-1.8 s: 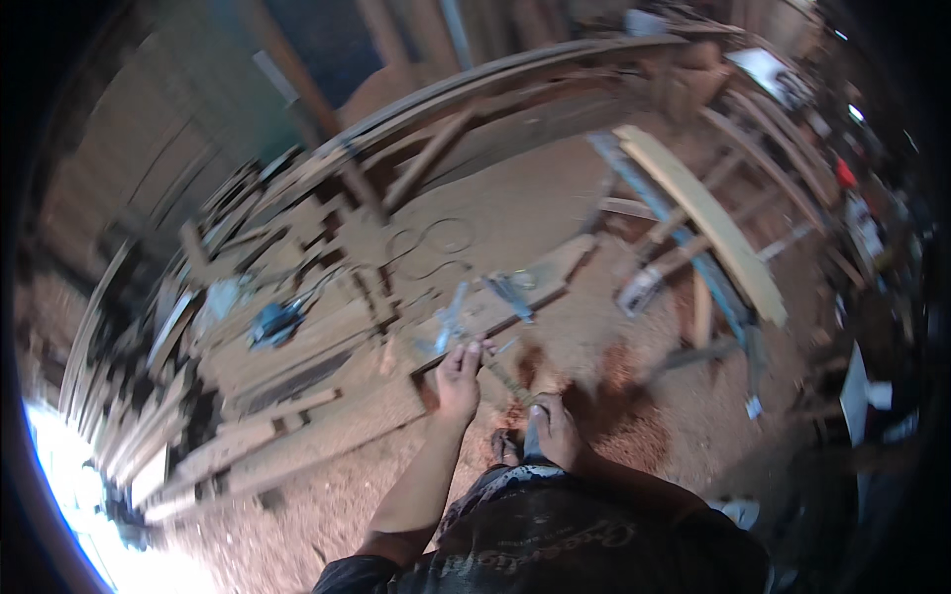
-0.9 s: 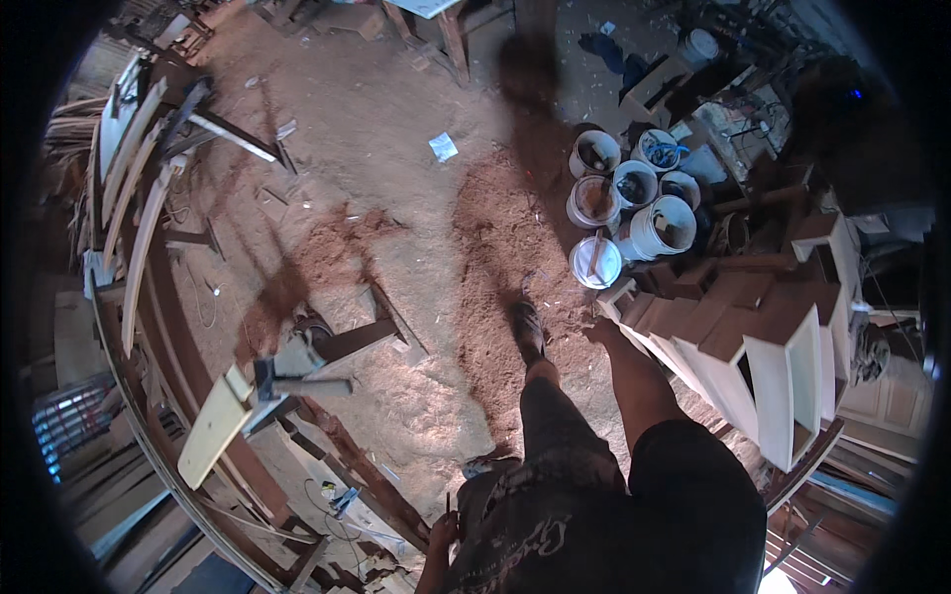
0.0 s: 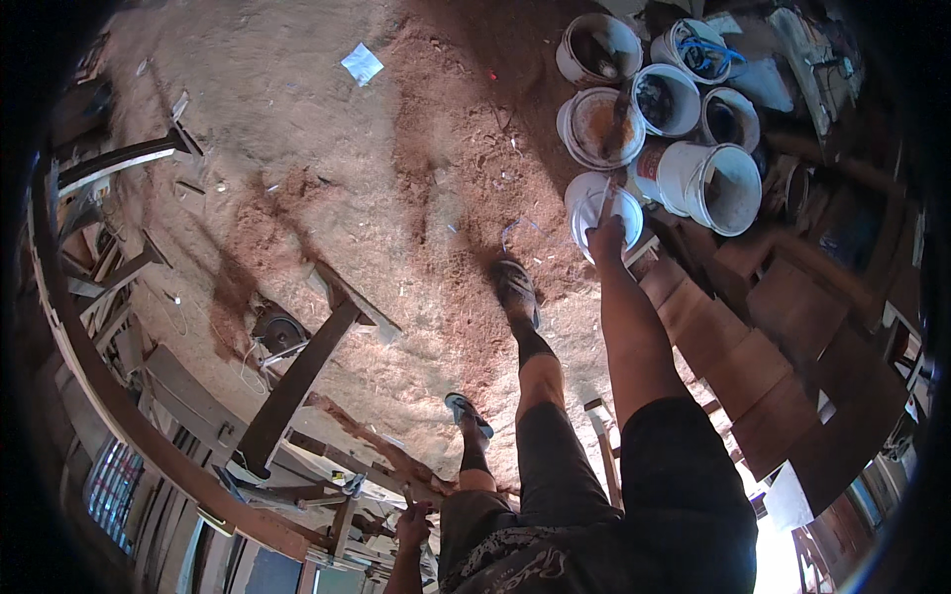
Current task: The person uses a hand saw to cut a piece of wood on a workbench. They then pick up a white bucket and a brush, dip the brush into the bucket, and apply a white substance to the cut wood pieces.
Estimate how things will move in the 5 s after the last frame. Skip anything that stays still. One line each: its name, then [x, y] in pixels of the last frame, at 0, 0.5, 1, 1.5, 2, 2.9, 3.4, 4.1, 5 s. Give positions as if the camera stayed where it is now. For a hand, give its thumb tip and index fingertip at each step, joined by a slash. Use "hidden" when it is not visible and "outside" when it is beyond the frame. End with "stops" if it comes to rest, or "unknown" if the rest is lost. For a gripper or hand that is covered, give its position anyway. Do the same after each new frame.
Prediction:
white glue bucket with red label: [600, 212] [600, 212] [603, 240] hidden hidden [165, 68] hidden hidden hidden
round white bucket lid: [609, 220] [609, 220] [607, 245] hidden hidden [140, 80] hidden hidden hidden
wooden glue spreader stick: [410, 502] [385, 574] outside hidden hidden hidden hidden [102, 360] [125, 410]
narrower wooden plank with tenons: [86, 383] [86, 383] [86, 383] [86, 383] [86, 383] [86, 383] [86, 383] [86, 383] [111, 428]
short brown wooden stick: [608, 205] [620, 116] hidden hidden hidden hidden hidden hidden hidden
left hand: [424, 499]/[431, 502] [435, 498]/[439, 499] [439, 469]/[457, 463] unknown
right hand: [596, 225]/[615, 217] [611, 158]/[627, 156] [603, 246]/[618, 244] [554, 205]/[571, 194] [351, 186]/[390, 167] [160, 56]/[174, 48] unknown

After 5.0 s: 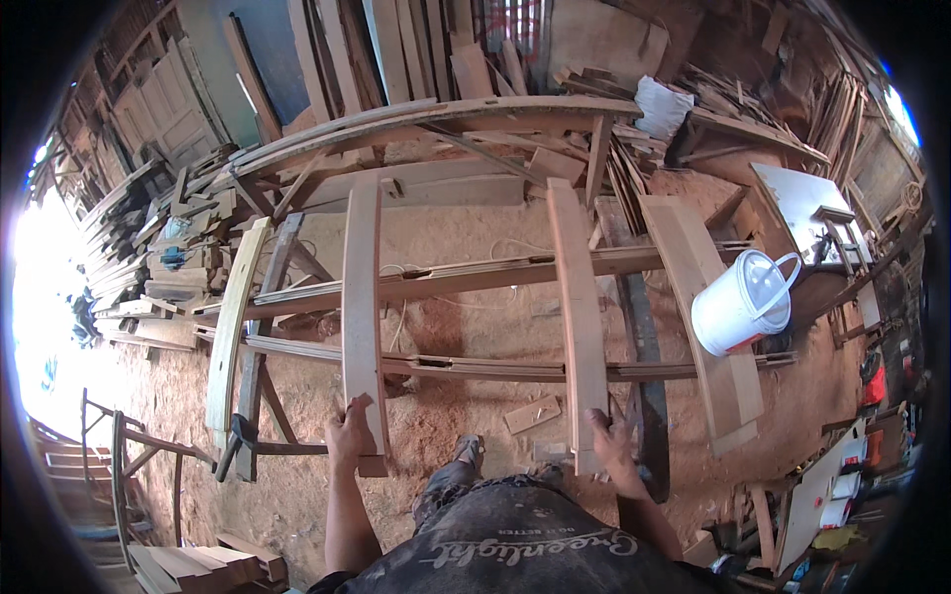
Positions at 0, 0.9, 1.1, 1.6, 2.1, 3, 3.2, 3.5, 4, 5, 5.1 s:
wooden glue spreader stick: [336, 410] hidden hidden hidden hidden [268, 385] [267, 390] [262, 383] [275, 383] [274, 375] [274, 373]
narrower wooden plank with tenons: [361, 319] [344, 321] [321, 325] [317, 321] [303, 333] [321, 302] [315, 299] [294, 299] [296, 305] [287, 310] [288, 309]
wider wooden plank with tenons: [580, 319] [456, 322] [456, 322] [456, 322] [456, 322] [456, 322] [456, 322] [456, 322] [456, 322] [408, 335] [409, 333]
long grooved beam with mortises: [475, 368] [467, 370] [489, 372] [468, 378] [432, 379] [464, 393] stops
long grooved beam with mortises: [473, 276] [473, 276] [473, 276] [473, 276] [473, 276] [505, 287] [496, 286] [471, 283] [498, 267] stops
left hand: [356, 401]/[364, 404] [377, 361]/[375, 360] [365, 372]/[361, 365] [343, 377]/[337, 368] [327, 371]/[326, 372] [291, 400]/[268, 382] [292, 399]/[267, 382] [287, 393]/[266, 382] [301, 390]/[274, 378] [299, 380]/[270, 378] [299, 380]/[268, 377]
right hand: [588, 410]/[600, 387] [621, 383]/[628, 360] [608, 380]/[617, 357] [588, 388]/[597, 364] [571, 389]/[581, 368] [526, 280]/[540, 260] [510, 280]/[523, 260] [472, 280]/[488, 260] [522, 372]/[530, 346] [436, 417]/[463, 410] [429, 422]/[456, 414]

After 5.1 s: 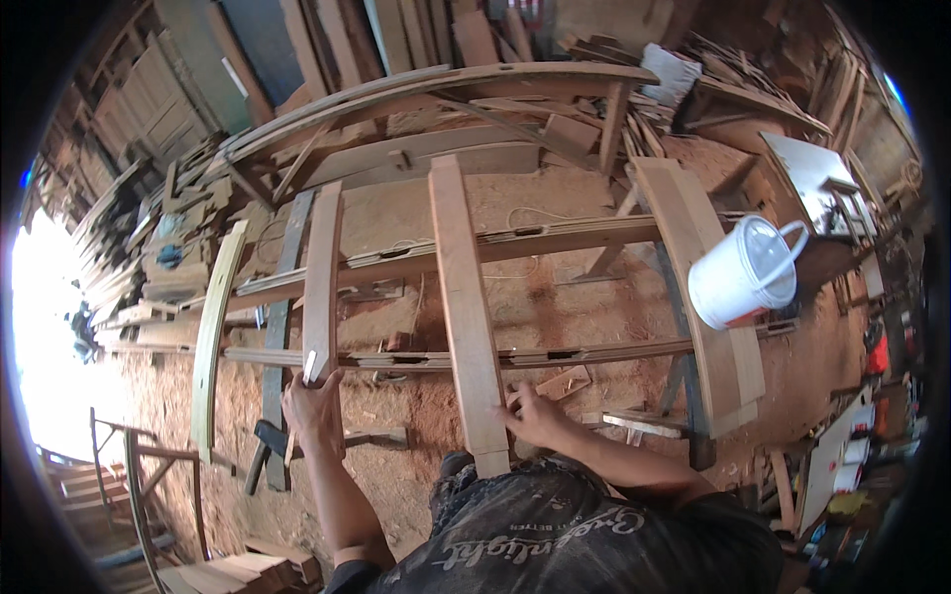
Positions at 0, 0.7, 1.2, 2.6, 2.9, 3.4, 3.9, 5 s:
round white bucket lid: [768, 261] [768, 261] [768, 261] [761, 262] [764, 262] [770, 261] [764, 262] [674, 213]
wooden glue spreader stick: [309, 368] [646, 383] [759, 424] [754, 378] [750, 374] [811, 272] [806, 261] [771, 273]
narrower wooden plank with tenons: [321, 294] [326, 317] stops
wider wooden plank with tenons: [467, 312] [471, 291] stops
left hand: [340, 373]/[300, 372] [673, 407]/[682, 363] [881, 482]/[872, 491] [762, 311]/[759, 242] [769, 311]/[769, 246] [784, 310]/[769, 241] [776, 307]/[770, 247] [668, 219]/[654, 197]
right hand: [494, 407]/[516, 396] [610, 420]/[609, 403] [741, 438]/[739, 435] [736, 397]/[730, 402] [728, 395]/[722, 399] [792, 288]/[784, 296] [777, 272]/[779, 274] [793, 291]/[789, 289]

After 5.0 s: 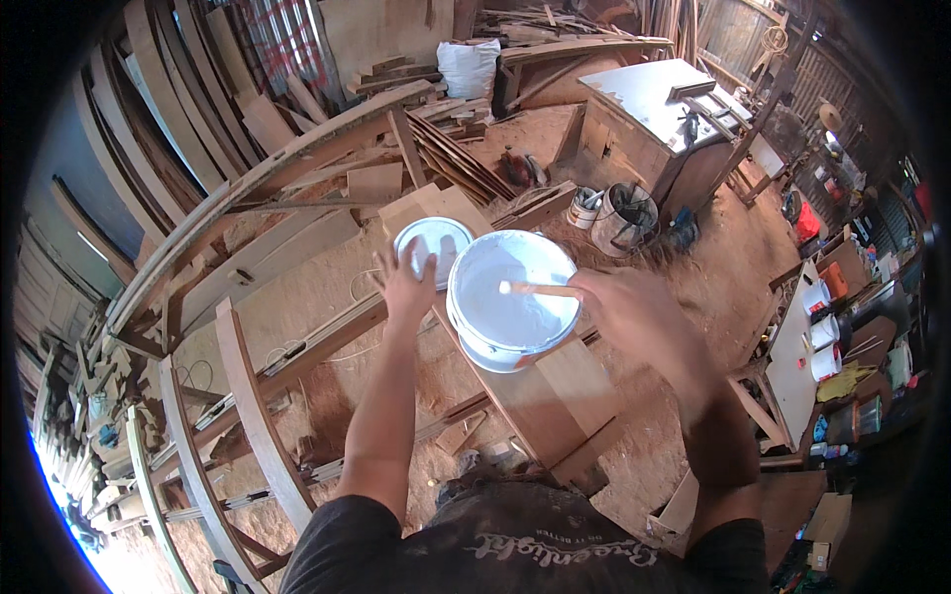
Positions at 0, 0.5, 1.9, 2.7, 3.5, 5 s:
wooden glue spreader stick: [541, 290] [537, 305] [580, 210] [536, 226] [527, 210] [529, 312]
left hand: [433, 259]/[413, 240] [480, 361]/[450, 329] [476, 381]/[462, 372] [482, 384]/[468, 375] [479, 383]/[462, 374] [483, 365]/[459, 348]
right hand: [586, 296]/[582, 292] [554, 303]/[548, 294] [583, 215]/[575, 206] [551, 243]/[542, 228] [543, 224]/[530, 210] [539, 299]/[535, 300]

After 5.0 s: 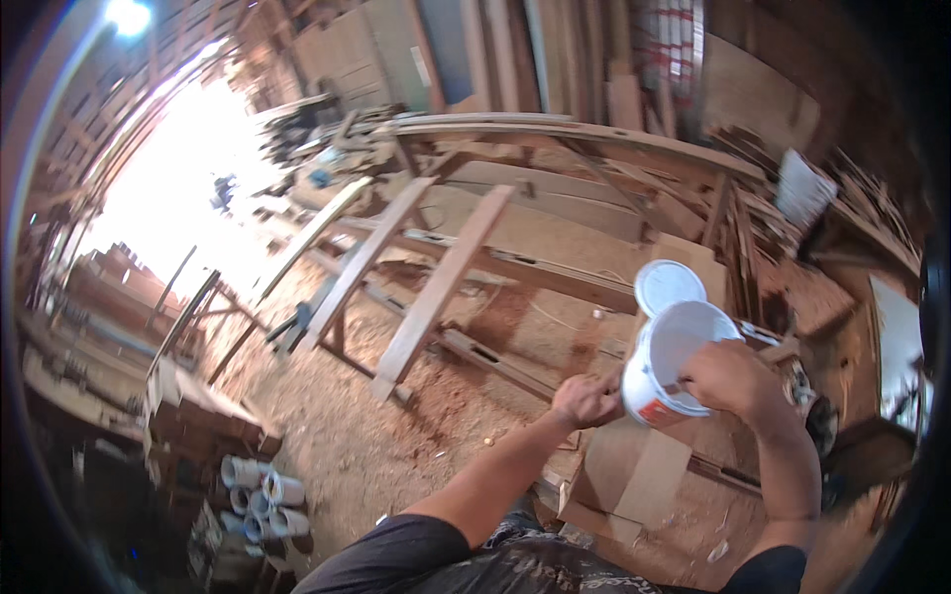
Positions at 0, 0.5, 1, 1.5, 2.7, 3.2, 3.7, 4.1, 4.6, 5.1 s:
white glue bucket with red label: [676, 365] [665, 363] [644, 363] [635, 365] [629, 360] [631, 362] [637, 361] [641, 361] [651, 363] [656, 361]
wooden glue spreader stick: [681, 385] [719, 353] [760, 360] [757, 340] [782, 350] [781, 358] [772, 340] [739, 340] [765, 317] [732, 361]
left hand: [617, 398]/[616, 372] [615, 395]/[608, 381] [605, 405]/[595, 386] [604, 408]/[600, 390] [596, 402]/[595, 390] [593, 401]/[601, 391] [603, 407]/[599, 389] [607, 404]/[596, 389] [604, 399]/[595, 385] [611, 396]/[602, 382]
right hand: [695, 381]/[692, 382] [744, 382]/[739, 368] [758, 381]/[764, 366] [757, 363]/[760, 333] [780, 369]/[785, 351] [779, 377]/[785, 358] [771, 360]/[778, 339] [733, 359]/[745, 337] [780, 349]/[778, 325] [688, 387]/[685, 376]

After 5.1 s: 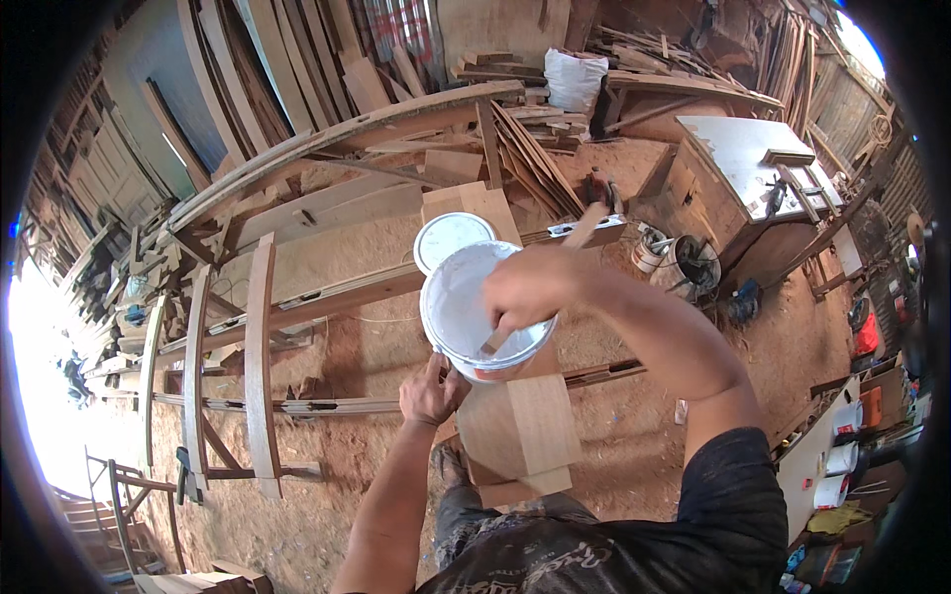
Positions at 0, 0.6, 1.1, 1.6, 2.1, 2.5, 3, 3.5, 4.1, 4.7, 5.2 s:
white glue bucket with red label: [483, 313] [460, 311] [453, 304] [458, 297] [460, 296] [458, 302] [457, 305] [455, 306] [470, 305] [501, 304] [487, 298]
wooden glue spreader stick: [547, 279] [567, 348] [670, 371] [634, 384] [662, 373] [611, 387] [670, 373] [658, 382] [634, 364] [507, 323] [610, 287]
left hand: [459, 370]/[444, 361] [446, 371]/[435, 363] [443, 366]/[430, 352] [442, 365]/[429, 350] [442, 365]/[427, 340] [443, 367]/[430, 351] [444, 365]/[432, 356] [442, 365]/[432, 356] [450, 366]/[437, 354] [466, 365]/[449, 332] [452, 368]/[438, 345]
right hand: [512, 331]/[505, 320] [588, 364]/[569, 350] [667, 389]/[671, 379] [636, 413]/[643, 392] [664, 392]/[668, 374] [619, 420]/[623, 399] [677, 397]/[679, 377] [660, 409]/[666, 390] [646, 383]/[632, 369] [512, 329]/[512, 317] [630, 308]/[613, 302]

